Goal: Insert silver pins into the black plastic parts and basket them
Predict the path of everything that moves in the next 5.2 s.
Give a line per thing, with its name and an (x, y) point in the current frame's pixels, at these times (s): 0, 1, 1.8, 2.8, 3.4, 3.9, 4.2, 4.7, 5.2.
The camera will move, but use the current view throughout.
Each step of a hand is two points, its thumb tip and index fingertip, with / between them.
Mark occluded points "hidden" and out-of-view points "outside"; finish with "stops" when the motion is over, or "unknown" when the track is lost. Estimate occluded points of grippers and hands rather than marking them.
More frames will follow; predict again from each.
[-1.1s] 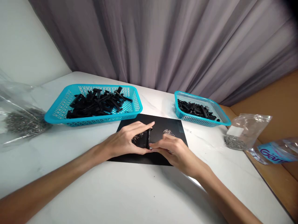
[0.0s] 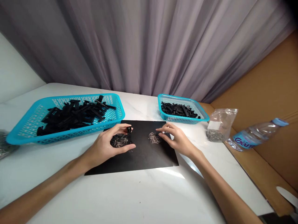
black plastic part: (129, 136) (130, 137) (132, 141) (139, 149) stops
thin white-tipped tool: (163, 133) (167, 131) hidden (150, 141) (153, 140) (152, 144) (150, 150) (149, 154) (152, 155)
left hand: (133, 147)/(130, 127) (134, 147)/(131, 127) (135, 151)/(133, 130) (142, 163)/(141, 139) (143, 164)/(142, 139) (143, 164)/(141, 139) (143, 163)/(141, 139) (143, 162)/(142, 137) (144, 162)/(143, 136)
right hand: (161, 134)/(155, 131) (164, 133)/(159, 130) (156, 126)/(153, 127) (153, 138)/(143, 141) (151, 139)/(147, 139) (145, 140)/(142, 143) (145, 141)/(140, 143) (151, 142)/(139, 141) (149, 142)/(143, 141)

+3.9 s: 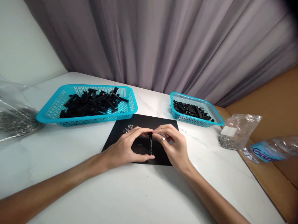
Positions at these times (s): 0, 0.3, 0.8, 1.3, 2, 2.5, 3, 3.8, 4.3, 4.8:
thin white-tipped tool: (164, 139) (161, 144) (161, 147) (163, 150) (161, 156) (163, 143) (164, 133) (156, 138) (153, 139) (152, 140)
left hand: (152, 157)/(153, 132) (152, 156)/(152, 132) (152, 155)/(155, 130) (154, 155)/(157, 129) (153, 157)/(155, 130) (152, 157)/(155, 130) (152, 158)/(157, 135) (150, 157)/(158, 133) (148, 159)/(153, 138) (149, 160)/(153, 140)
right hand: (157, 134)/(153, 136) (157, 135)/(152, 135) (163, 136)/(151, 134) (161, 137)/(155, 134) (162, 139)/(152, 134) (158, 133)/(157, 134) (161, 134)/(158, 137) (162, 140)/(155, 139) (160, 140)/(150, 141) (158, 141)/(152, 143)

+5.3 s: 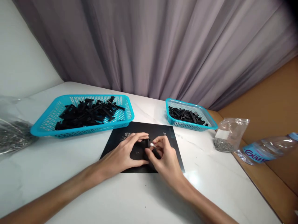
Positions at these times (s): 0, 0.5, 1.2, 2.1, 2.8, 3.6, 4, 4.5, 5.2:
black plastic part: (147, 149) (186, 110) (140, 137) hidden hidden hidden hidden hidden hidden
black plastic part: hidden hidden hidden hidden (100, 95) (135, 142) (140, 144) (144, 145) (144, 149)
thin white-tipped tool: (153, 145) (154, 145) (158, 146) (141, 169) (146, 165) (154, 150) (159, 144) (157, 146) (154, 152)
left hand: (146, 159)/(148, 137) (123, 122)/(124, 121) (138, 140)/(145, 135) (93, 113)/(91, 112) (104, 97)/(99, 96) (141, 146)/(144, 132) (141, 148)/(144, 146) (148, 156)/(148, 141) (146, 164)/(147, 136)
right hand: (149, 149)/(154, 145) (179, 109)/(180, 111) (153, 143)/(145, 141) (140, 171)/(132, 157) (147, 156)/(144, 162) (154, 149)/(147, 150) (154, 145)/(153, 147) (151, 148)/(149, 147) (146, 156)/(146, 159)

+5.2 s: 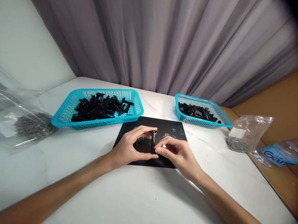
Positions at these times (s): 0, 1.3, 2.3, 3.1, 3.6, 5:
thin white-tipped tool: (164, 146) (165, 150) (157, 154) (183, 128) (176, 132) (176, 130)
left hand: (156, 157)/(157, 130) (153, 155)/(158, 134) (154, 154)/(158, 133) (154, 154)/(155, 132) (155, 151)/(154, 132) (157, 151)/(156, 130)
right hand: (156, 149)/(156, 152) (155, 157)/(157, 159) (163, 155)/(159, 158) (183, 129)/(179, 127) (178, 133)/(172, 131) (173, 131)/(173, 133)

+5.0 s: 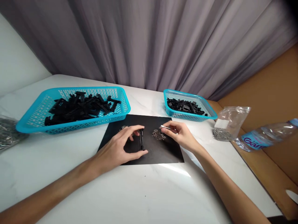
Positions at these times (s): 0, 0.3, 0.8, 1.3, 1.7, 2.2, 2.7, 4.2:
black plastic part: (142, 140) (140, 132) (139, 132) (144, 136) (146, 139) (143, 146) (143, 148) (144, 149)
thin white-tipped tool: (164, 128) (157, 133) (151, 138) (162, 129) (165, 127) (155, 135) (154, 133) (145, 140)
left hand: (145, 151)/(144, 129) (149, 141)/(141, 121) (147, 142)/(140, 122) (147, 146)/(148, 127) (151, 150)/(148, 129) (147, 157)/(144, 137) (147, 158)/(142, 140) (148, 157)/(143, 141)
right hand: (161, 129)/(162, 131) (155, 134)/(153, 136) (152, 140)/(146, 139) (159, 131)/(157, 132) (161, 129)/(158, 129) (153, 138)/(154, 137) (151, 135)/(152, 136) (148, 140)/(145, 142)

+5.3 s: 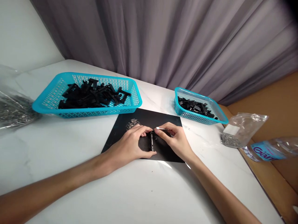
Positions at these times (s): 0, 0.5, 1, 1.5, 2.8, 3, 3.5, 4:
thin white-tipped tool: (161, 128) (160, 130) (160, 127) (155, 132) (198, 96) (194, 125) (193, 133) (187, 135)
left hand: (155, 151)/(152, 133) (155, 151)/(154, 135) (154, 153)/(152, 133) (154, 151)/(153, 134) (140, 126)/(140, 124) (141, 126)/(142, 125) (118, 89)/(118, 89) (126, 94)/(123, 94)
right hand: (156, 130)/(156, 132) (152, 130)/(157, 135) (164, 127)/(159, 129) (158, 132)/(154, 133) (198, 98)/(194, 105) (197, 127)/(189, 122) (188, 131)/(186, 131) (183, 131)/(181, 134)

